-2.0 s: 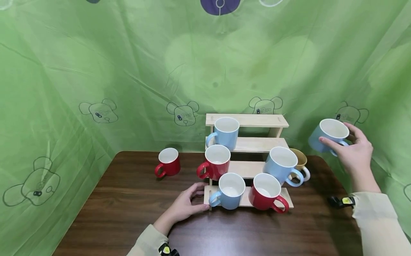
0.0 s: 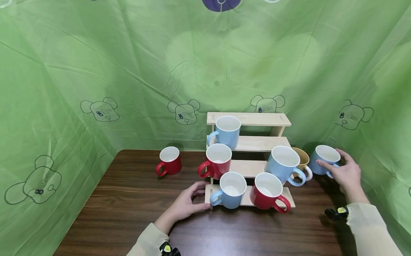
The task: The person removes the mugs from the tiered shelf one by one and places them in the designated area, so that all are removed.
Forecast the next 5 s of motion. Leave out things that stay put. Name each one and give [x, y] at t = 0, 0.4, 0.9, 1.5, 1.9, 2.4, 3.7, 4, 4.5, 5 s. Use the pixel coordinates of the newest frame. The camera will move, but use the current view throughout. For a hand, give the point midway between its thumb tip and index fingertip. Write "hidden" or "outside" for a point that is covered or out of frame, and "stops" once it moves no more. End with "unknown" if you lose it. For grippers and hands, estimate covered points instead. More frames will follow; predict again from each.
right hand: [330, 156] [328, 157] [326, 158] [326, 157] [328, 158] [332, 156] [303, 186] [299, 192] [292, 197] [289, 198]

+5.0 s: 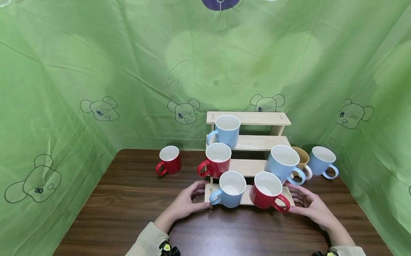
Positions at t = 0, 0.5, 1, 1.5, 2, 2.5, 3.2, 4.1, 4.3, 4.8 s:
left hand: [209, 195] [209, 195] [209, 195] [209, 195] [209, 195] [199, 190] [183, 162] [197, 133] [200, 129] [211, 123]

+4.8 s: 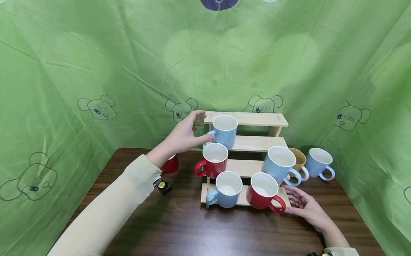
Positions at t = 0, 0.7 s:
left hand: [209, 124] [221, 123]

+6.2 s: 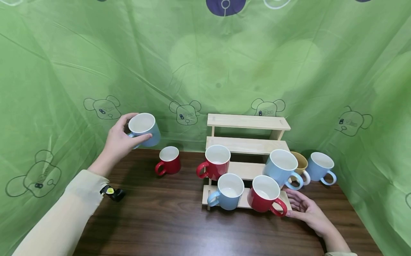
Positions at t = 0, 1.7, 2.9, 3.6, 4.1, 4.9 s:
light blue mug: [145, 130] [141, 152] [143, 156] stops
left hand: [142, 125] [138, 148] [140, 151] [139, 152] [139, 151] [145, 133]

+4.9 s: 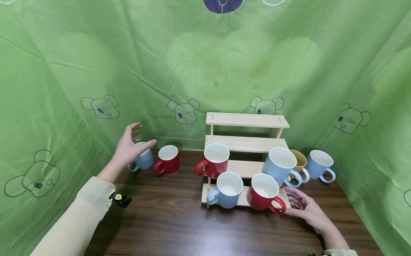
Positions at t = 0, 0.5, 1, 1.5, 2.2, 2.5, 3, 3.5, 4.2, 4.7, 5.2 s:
red mug: [216, 160] [216, 160] [216, 160] [216, 160] [216, 160] [216, 159] [217, 159] [216, 159] [214, 157] [202, 151] [186, 155]
left hand: [144, 132] [166, 131] [186, 138] [202, 147] [213, 154] [214, 154] [217, 154] [217, 154] [215, 151] [202, 146] [186, 151]

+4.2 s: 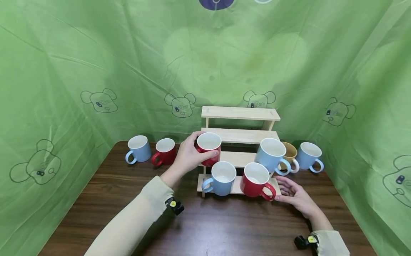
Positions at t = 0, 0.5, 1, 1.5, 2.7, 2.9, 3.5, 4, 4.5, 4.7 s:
red mug: [209, 149] [197, 143] [181, 146] [173, 151] [160, 166] [160, 168] [162, 171] stops
left hand: [210, 142] [198, 137] [182, 142] [173, 147] [159, 163] [159, 165] stops

